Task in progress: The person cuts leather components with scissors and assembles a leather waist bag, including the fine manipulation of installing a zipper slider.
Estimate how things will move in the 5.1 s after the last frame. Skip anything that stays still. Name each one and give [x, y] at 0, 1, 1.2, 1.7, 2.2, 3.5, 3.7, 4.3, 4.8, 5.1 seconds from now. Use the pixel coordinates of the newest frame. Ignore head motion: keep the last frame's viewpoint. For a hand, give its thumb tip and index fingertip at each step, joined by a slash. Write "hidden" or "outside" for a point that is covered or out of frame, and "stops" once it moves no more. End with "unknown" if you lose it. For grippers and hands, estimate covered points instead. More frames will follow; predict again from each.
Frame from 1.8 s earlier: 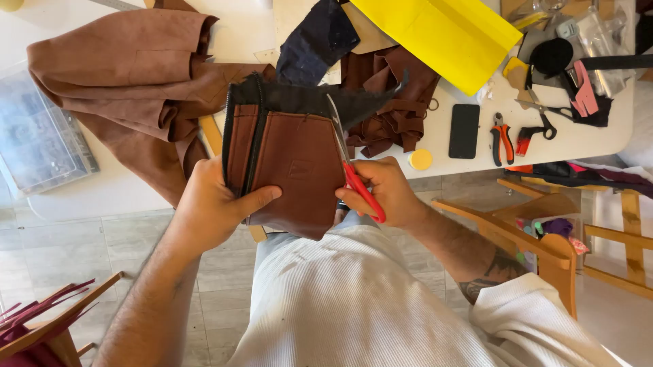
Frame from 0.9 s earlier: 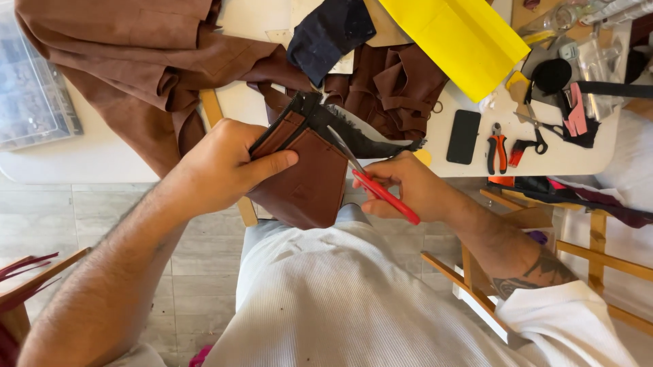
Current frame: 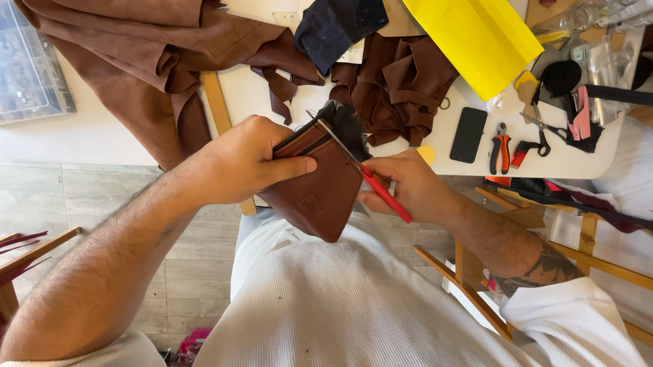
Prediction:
red-handled scissors: [367, 175] [355, 174] [352, 171] [355, 171] [355, 169] [367, 170] [364, 167] [363, 163] [356, 160] [347, 155]
brown leather bag panel with zipper: [314, 183] [325, 203] [334, 210] [341, 212] [341, 211] [344, 183] [348, 184] [351, 193] [341, 198] [330, 193]
black lining fabric offcut: [347, 127] [335, 128] [333, 127] [333, 131] [333, 131] [338, 129] [342, 131] [342, 133] [343, 132] [330, 129]
left hand: [309, 164]/[267, 170] [329, 154]/[294, 172] [338, 162]/[304, 177] [341, 163]/[306, 179] [346, 160]/[310, 179] [340, 127]/[314, 154] [345, 128]/[317, 153] [349, 136]/[320, 159] [347, 143]/[316, 164] [335, 135]/[305, 158]
right hand: [360, 195]/[355, 178] [355, 196]/[346, 180] [349, 191]/[345, 175] [346, 191]/[344, 173] [346, 187]/[358, 182] [360, 202]/[368, 187] [357, 199]/[358, 181] [350, 188]/[353, 170] [352, 180]/[351, 170] [352, 180]/[351, 169]

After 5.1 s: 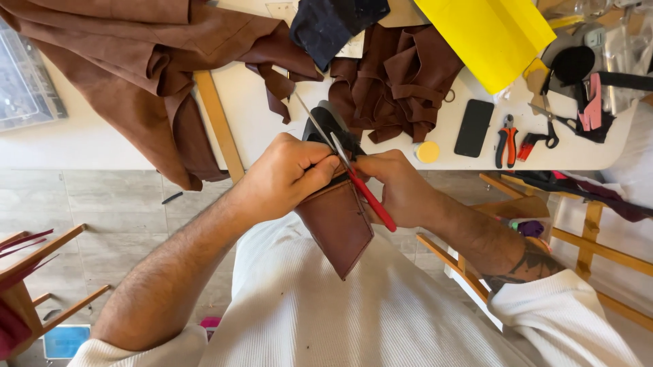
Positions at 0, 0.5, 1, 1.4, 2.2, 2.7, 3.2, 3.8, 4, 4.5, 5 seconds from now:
red-handled scissors: [350, 171] [318, 146] [285, 112] [328, 100] [318, 128] [318, 128] [318, 128] [318, 128] [318, 128] [318, 128] hidden
brown leather bag panel with zipper: [334, 218] [299, 188] [263, 180] [144, 68] [140, 222] [133, 247] [150, 236] [171, 210] [175, 201] [208, 131] [134, 206]
black lining fabric offcut: [331, 128] [319, 116] [298, 97] [303, 144] stops
left hand: [337, 157]/[306, 182] [288, 120]/[259, 147] [251, 107]/[222, 130] [41, 60]/[59, 80] [44, 277]/[77, 292] [31, 293]/[53, 318] [36, 272]/[60, 295] [66, 240]/[97, 263] [68, 240]/[100, 260] [179, 224]/[179, 208] [53, 280]/[58, 271]
right hand: [356, 197]/[355, 187] [325, 167]/[308, 155] [286, 147]/[281, 136] [340, 122]/[345, 98] [229, 146]/[229, 134] [76, 135]/[104, 133] [68, 250]/[82, 244] [86, 221]/[101, 213] [104, 94]/[125, 96] [142, 49]/[143, 46] [101, 151]/[104, 156]

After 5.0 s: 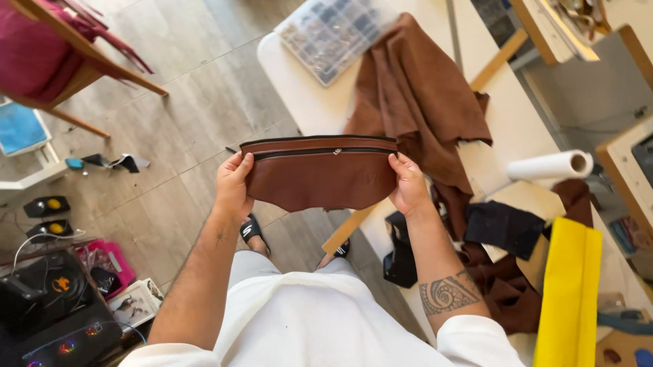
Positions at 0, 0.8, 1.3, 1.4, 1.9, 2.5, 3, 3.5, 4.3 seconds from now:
brown leather bag panel with zipper: [320, 173] [91, 157] outside outside outside outside outside outside outside
left hand: [253, 153]/[257, 152] [12, 198]/[22, 197] outside outside outside outside outside outside outside
right hand: [387, 153]/[382, 155] [64, 94]/[65, 97] outside outside outside outside outside outside outside

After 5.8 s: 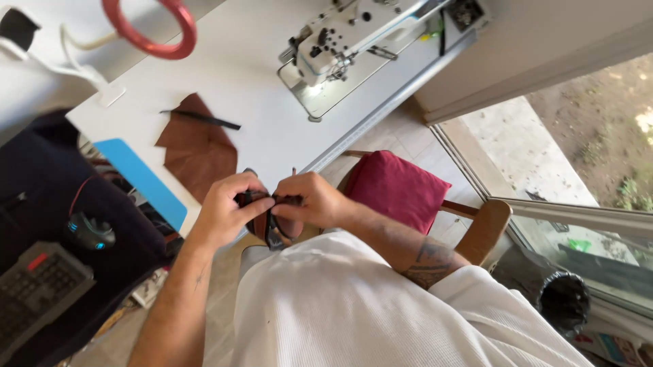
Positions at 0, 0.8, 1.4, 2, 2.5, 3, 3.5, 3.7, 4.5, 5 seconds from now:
brown leather bag panel with zipper: [257, 209] [219, 220] [247, 174] [288, 144] [325, 169] [356, 189] [383, 207] [384, 204] [367, 217] [366, 216]
half-round leather piece with zipper edge: [289, 217] [258, 244] [285, 194] [321, 141] [271, 174] [315, 183] [394, 198] [399, 193] [407, 200] [408, 202]
left hand: [277, 205]/[268, 197] [242, 229]/[237, 224] [263, 191]/[259, 191] [296, 176]/[284, 178] [316, 167]/[314, 158] unknown
right hand: [272, 212]/[281, 204] [242, 233]/[248, 226] [263, 198]/[267, 183] [335, 107]/[325, 96] [471, 14]/[471, 10] [445, 7]/[452, 4] unknown

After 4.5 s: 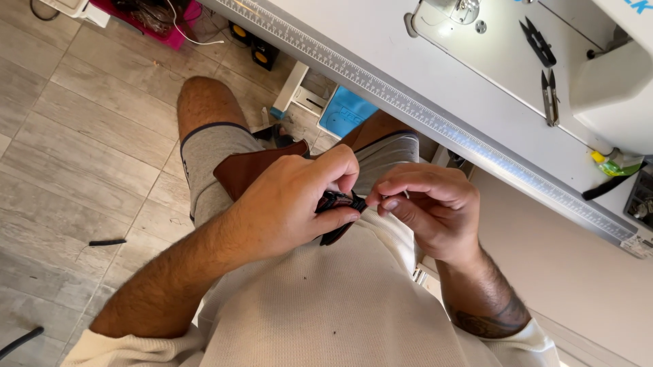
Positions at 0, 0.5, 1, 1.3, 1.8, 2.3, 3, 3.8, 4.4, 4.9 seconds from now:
brown leather bag panel with zipper: [260, 173] [260, 175] [255, 175] [256, 173] [269, 163] [285, 149] [297, 161] stops
half-round leather piece with zipper edge: [339, 226] [332, 234] [329, 235] [333, 233] [372, 211] [386, 219] [393, 206] stops
metal zipper slider: [393, 197] [365, 205] [360, 207] [367, 202] [359, 218] [356, 219] [351, 221] [354, 216] stops
left hand: [357, 218]/[343, 190] [358, 219]/[349, 194] [358, 219]/[351, 194] [358, 218]/[345, 196] [364, 218]/[333, 220] [357, 222]/[359, 235] [346, 215]/[337, 193] [357, 221]/[308, 216] stops
right hand: [385, 203]/[378, 193] [365, 212]/[368, 203] [361, 206]/[359, 202] [367, 207]/[369, 195] [366, 219]/[370, 210] [381, 214]/[379, 202] [362, 226]/[372, 181] [357, 215]/[357, 192] [361, 216]/[356, 198] [361, 218]/[355, 201]

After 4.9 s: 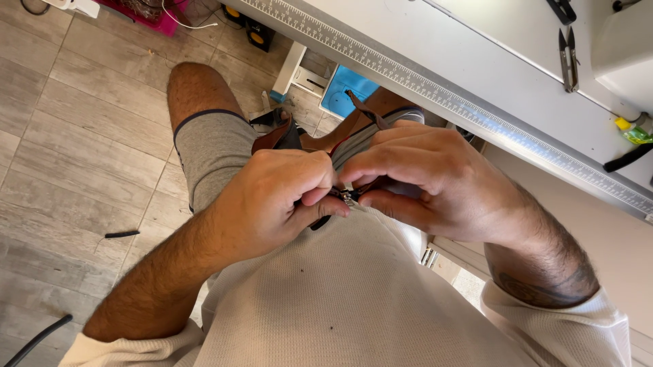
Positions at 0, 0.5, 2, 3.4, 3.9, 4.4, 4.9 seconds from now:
left hand: [352, 205]/[300, 201] [355, 204]/[310, 195] [334, 193]/[328, 193] [331, 196]/[319, 182] [335, 200]/[315, 181] stops
right hand: [353, 201]/[345, 183] [354, 199]/[343, 190] [353, 199]/[344, 144] [341, 191]/[337, 183] [341, 191]/[340, 189] [341, 198]/[334, 191] [339, 198]/[337, 195]

